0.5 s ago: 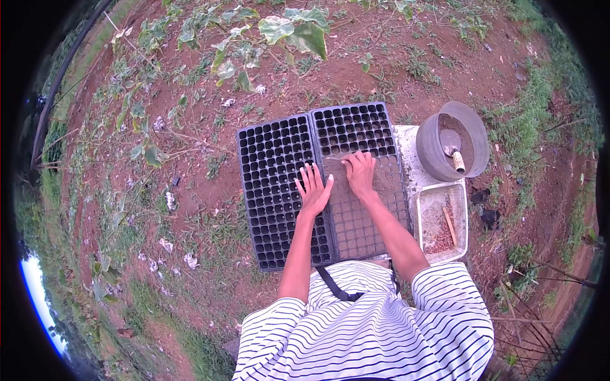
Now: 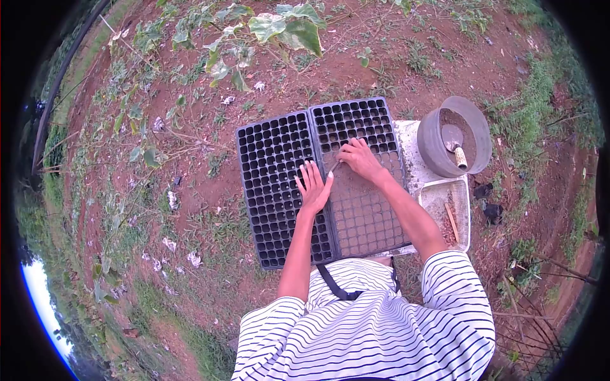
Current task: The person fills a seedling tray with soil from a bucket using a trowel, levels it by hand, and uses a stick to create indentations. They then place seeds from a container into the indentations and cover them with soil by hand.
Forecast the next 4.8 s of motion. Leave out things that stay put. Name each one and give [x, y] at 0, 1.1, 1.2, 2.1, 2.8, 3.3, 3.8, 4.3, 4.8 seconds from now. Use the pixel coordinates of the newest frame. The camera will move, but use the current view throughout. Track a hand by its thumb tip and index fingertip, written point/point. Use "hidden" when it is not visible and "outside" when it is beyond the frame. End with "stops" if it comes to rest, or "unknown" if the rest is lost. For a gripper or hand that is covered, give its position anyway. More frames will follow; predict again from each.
short thin gray-brown stick: [338, 164] [359, 154] [358, 155] hidden hidden hidden [357, 152] [354, 155] [350, 145]
left hand: [331, 176]/[310, 163] [342, 182]/[315, 164] unknown
right hand: [344, 159]/[342, 158] [362, 151]/[362, 146] [359, 152]/[360, 146] [350, 155]/[354, 154] [349, 152]/[354, 151] [355, 150]/[358, 148] [361, 146]/[362, 145] [355, 152]/[362, 151] [352, 150]/[356, 147]

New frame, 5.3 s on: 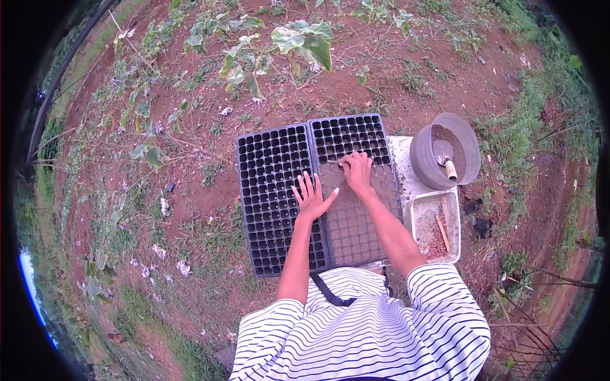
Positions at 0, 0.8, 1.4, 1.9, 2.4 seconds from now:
short thin gray-brown stick: [340, 163] [340, 167] [337, 170] [350, 222] [353, 227]
right hand: [343, 163]/[345, 162] [343, 170]/[345, 169] [341, 172]/[342, 170] [352, 225]/[354, 222] [429, 228]/[436, 221]

